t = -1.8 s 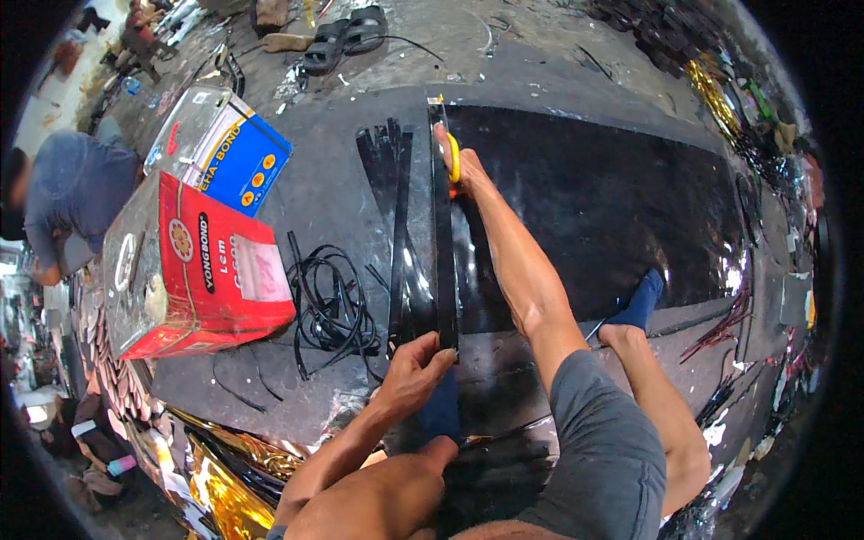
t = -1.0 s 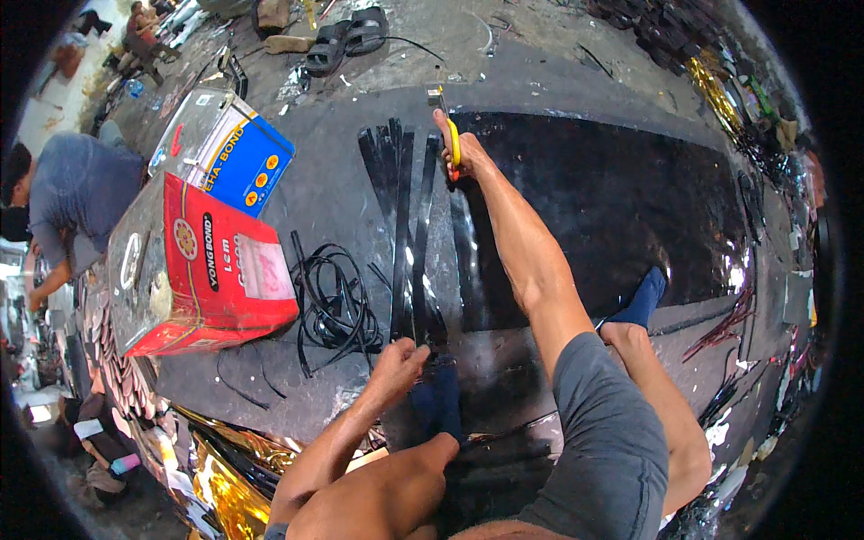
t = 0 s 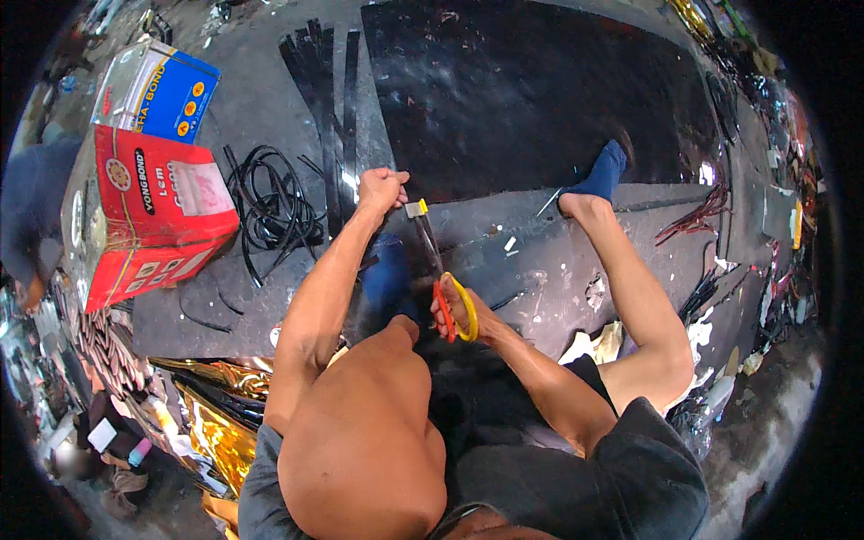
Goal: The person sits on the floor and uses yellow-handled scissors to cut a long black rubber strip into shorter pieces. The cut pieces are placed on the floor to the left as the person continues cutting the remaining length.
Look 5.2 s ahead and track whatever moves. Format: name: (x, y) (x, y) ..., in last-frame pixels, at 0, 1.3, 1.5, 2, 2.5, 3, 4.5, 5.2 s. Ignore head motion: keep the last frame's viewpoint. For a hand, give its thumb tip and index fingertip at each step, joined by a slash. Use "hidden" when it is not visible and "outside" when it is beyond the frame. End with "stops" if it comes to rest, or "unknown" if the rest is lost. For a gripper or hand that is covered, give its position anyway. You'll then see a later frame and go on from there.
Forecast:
yellow and orange scissors: (441, 274) (434, 238) (431, 238) (429, 221) (403, 120) (383, 26) (447, 275) (453, 244)
large black rubber sheet: (543, 97) (542, 96) (538, 95) (533, 91) (530, 68) (530, 68) (551, 105) (551, 97)
black rubber strip: hidden hidden hidden hidden (387, 119) (380, 112) (352, 119) (352, 119)
left hand: (406, 175)/(405, 185) (416, 198)/(411, 212) (414, 198)/(410, 211) (415, 197)/(411, 210) (409, 198)/(403, 214) (396, 212)/(388, 232) (421, 178)/(418, 189) (437, 189)/(434, 200)
right hand: (449, 274)/(438, 312) (424, 238)/(431, 274) (423, 240)/(432, 277) (420, 219)/(432, 258) (393, 110)/(409, 155) (370, 13)/(385, 57) (453, 274)/(442, 312) (451, 244)/(449, 279)

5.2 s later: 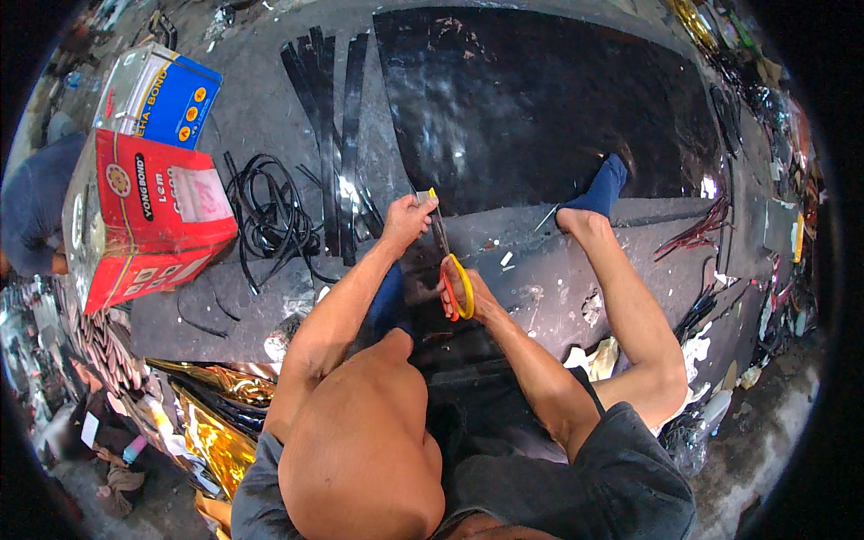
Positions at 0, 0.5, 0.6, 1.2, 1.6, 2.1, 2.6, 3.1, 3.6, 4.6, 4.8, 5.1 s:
yellow and orange scissors: (448, 256) (441, 248) (441, 247) (437, 225) (419, 143) (393, 38) (397, 21) (478, 175) (459, 239) (427, 262) stops
large black rubber sheet: (551, 108) (547, 104) (546, 104) (547, 102) (551, 85) (551, 85) (551, 85) (565, 98) (540, 107) (527, 107) (527, 105) (534, 104)
black rubber strip: hidden hidden hidden hidden (398, 128) (388, 121) (365, 137) hidden hidden hidden hidden hidden
left hand: (434, 200)/(430, 211) (424, 208)/(422, 218) (425, 208)/(422, 218) (425, 207)/(425, 216) (420, 203)/(413, 218) (410, 219)/(418, 222) (366, 234)/(349, 237) (437, 182)/(417, 178) (389, 178)/(386, 186) (396, 178)/(395, 186) (394, 179)/(394, 187) (408, 193)/(401, 205)
right hand: (446, 256)/(443, 291) (437, 250)/(438, 283) (437, 248)/(438, 282) (431, 223)/(440, 265) (409, 136)/(421, 180) (380, 22)/(391, 65) (387, 8)/(396, 45) (498, 162)/(464, 197) (464, 233)/(450, 273) (433, 252)/(422, 294) stops

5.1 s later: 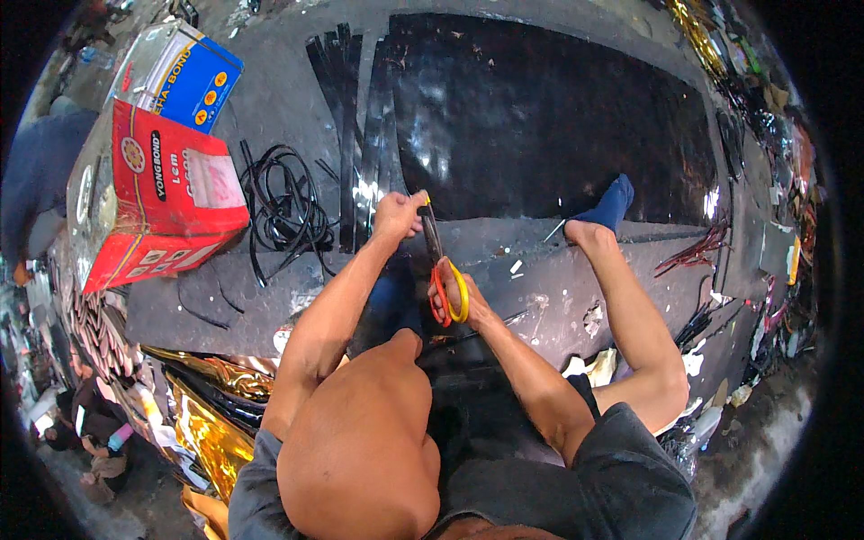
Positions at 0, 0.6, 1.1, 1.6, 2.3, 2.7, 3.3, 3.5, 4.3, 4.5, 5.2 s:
yellow and orange scissors: (441, 262) (433, 252) (432, 251) (431, 238) (424, 190) (416, 120) (404, 40) (412, 34) (437, 47) (466, 126) (444, 282)
black rubber strip: hidden hidden hidden hidden (407, 155) (400, 121) (384, 108) (396, 103) (374, 113) (369, 113) hidden
left hand: (424, 196)/(415, 207) (419, 209)/(412, 221) (421, 209)/(413, 220) (419, 203)/(413, 214) (418, 203)/(410, 215) (414, 204)/(399, 220) (399, 216)/(386, 233) (407, 220)/(394, 235) (386, 204)/(368, 186) (420, 199)/(406, 191) (424, 189)/(420, 198)
right hand: (446, 254)/(433, 295) (428, 252)/(428, 288) (431, 248)/(431, 288) (425, 234)/(426, 280) (419, 182)/(420, 229) (406, 104)/(415, 146) (394, 22)/(398, 67) (402, 19)/(408, 60) (439, 30)/(430, 72) (477, 112)/(456, 153) (446, 282)/(437, 317)

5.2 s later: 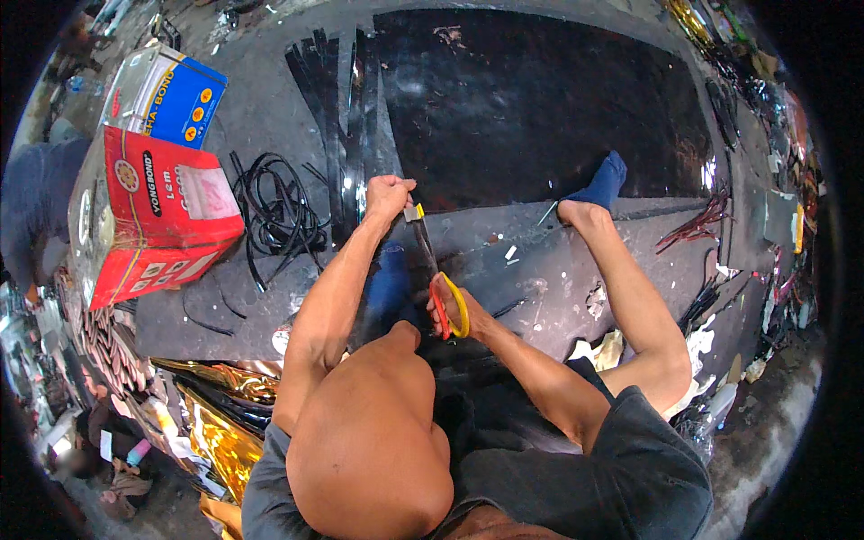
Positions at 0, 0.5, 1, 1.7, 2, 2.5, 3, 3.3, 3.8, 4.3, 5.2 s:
yellow and orange scissors: (437, 274) (442, 254) (437, 245) (434, 237) (431, 214) (410, 115) (394, 33) (389, 24) (420, 51) (468, 215) (434, 267)
black rubber strip: hidden hidden hidden hidden hidden (399, 120) (394, 124) (384, 126) (368, 124) (368, 124) hidden
left hand: (413, 183)/(410, 192) (418, 185)/(414, 196) (420, 204)/(419, 211) (423, 203)/(420, 213) (422, 201)/(419, 214) (419, 198)/(410, 212) (410, 217)/(405, 233) (394, 226)/(386, 244) (389, 206)/(372, 190) (428, 178)/(423, 184) (404, 180)/(400, 187)
right hand: (439, 274)/(434, 309) (441, 250)/(438, 288) (435, 245)/(436, 280) (428, 235)/(437, 275) (426, 213)/(434, 253) (402, 101)/(412, 139) (381, 17)/(394, 58) (376, 12)/(392, 45) (418, 37)/(416, 79) (483, 207)/(456, 246) (440, 260)/(426, 299)

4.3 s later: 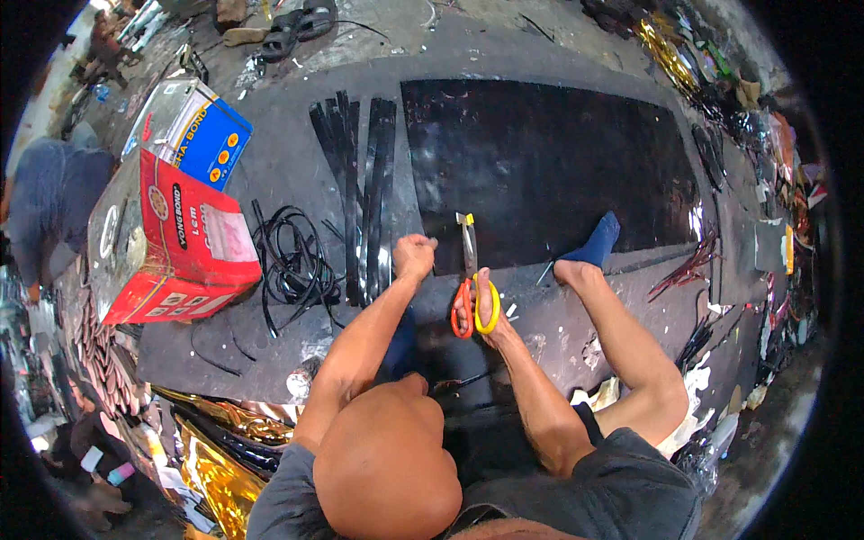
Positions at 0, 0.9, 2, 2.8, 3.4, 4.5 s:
yellow and orange scissors: (473, 275) (439, 324) (443, 317) (433, 306) (431, 297) (410, 173)
large black rubber sheet: (553, 170) (536, 173) (535, 174) (536, 175) (534, 174) (539, 164)
left hand: (435, 241)/(429, 246) (413, 242)/(409, 248) (413, 242)/(412, 249) (420, 268)/(413, 279) (419, 267)/(416, 278) (414, 266)/(406, 282)
right hand: (486, 268)/(461, 304) (446, 317)/(431, 353) (448, 309)/(438, 347) (427, 305)/(431, 339) (426, 296)/(428, 336) (401, 159)/(411, 197)

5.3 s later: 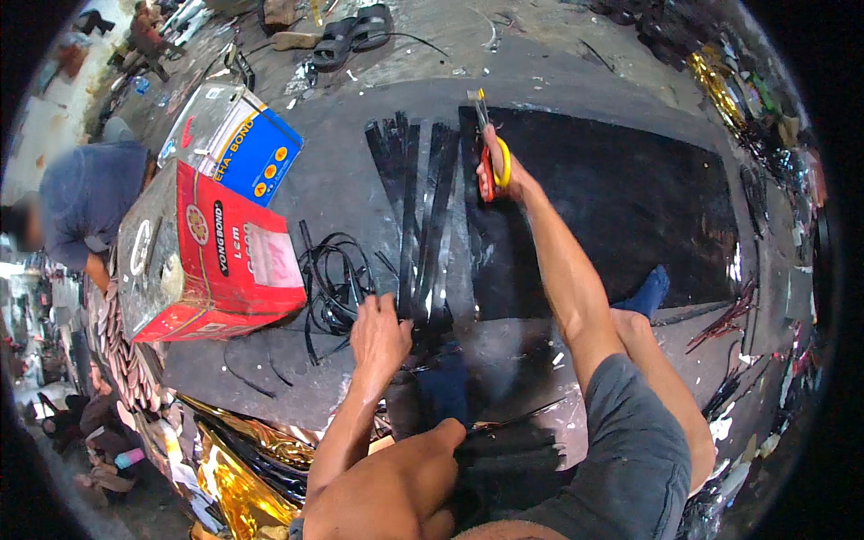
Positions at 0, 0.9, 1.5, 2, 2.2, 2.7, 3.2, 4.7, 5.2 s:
yellow and orange scissors: (490, 142) (531, 301) (548, 314) (539, 347) (526, 344) (494, 396) (475, 390) (470, 359) (467, 348)
large black rubber sheet: (607, 209) (607, 209) (622, 221) (586, 231) (593, 235) (584, 236) (572, 237) (570, 231) (570, 228)
bunch of black rubber strips: (410, 216) (374, 233) (384, 242) stops
left hand: (412, 318)/(397, 303) (402, 259)/(391, 220) (476, 260)/(467, 263) (443, 274)/(436, 280) (450, 289)/(445, 296) (450, 292)/(448, 301) (453, 292)/(451, 303) (455, 311)/(451, 321) (456, 310)/(457, 319)
right hand: (491, 127)/(485, 171) (557, 297)/(513, 329) (567, 312)/(520, 339) (553, 344)/(515, 371) (538, 344)/(508, 374) (510, 388)/(482, 424) (486, 380)/(466, 417) (465, 361)/(460, 394) (466, 345)/(462, 382)

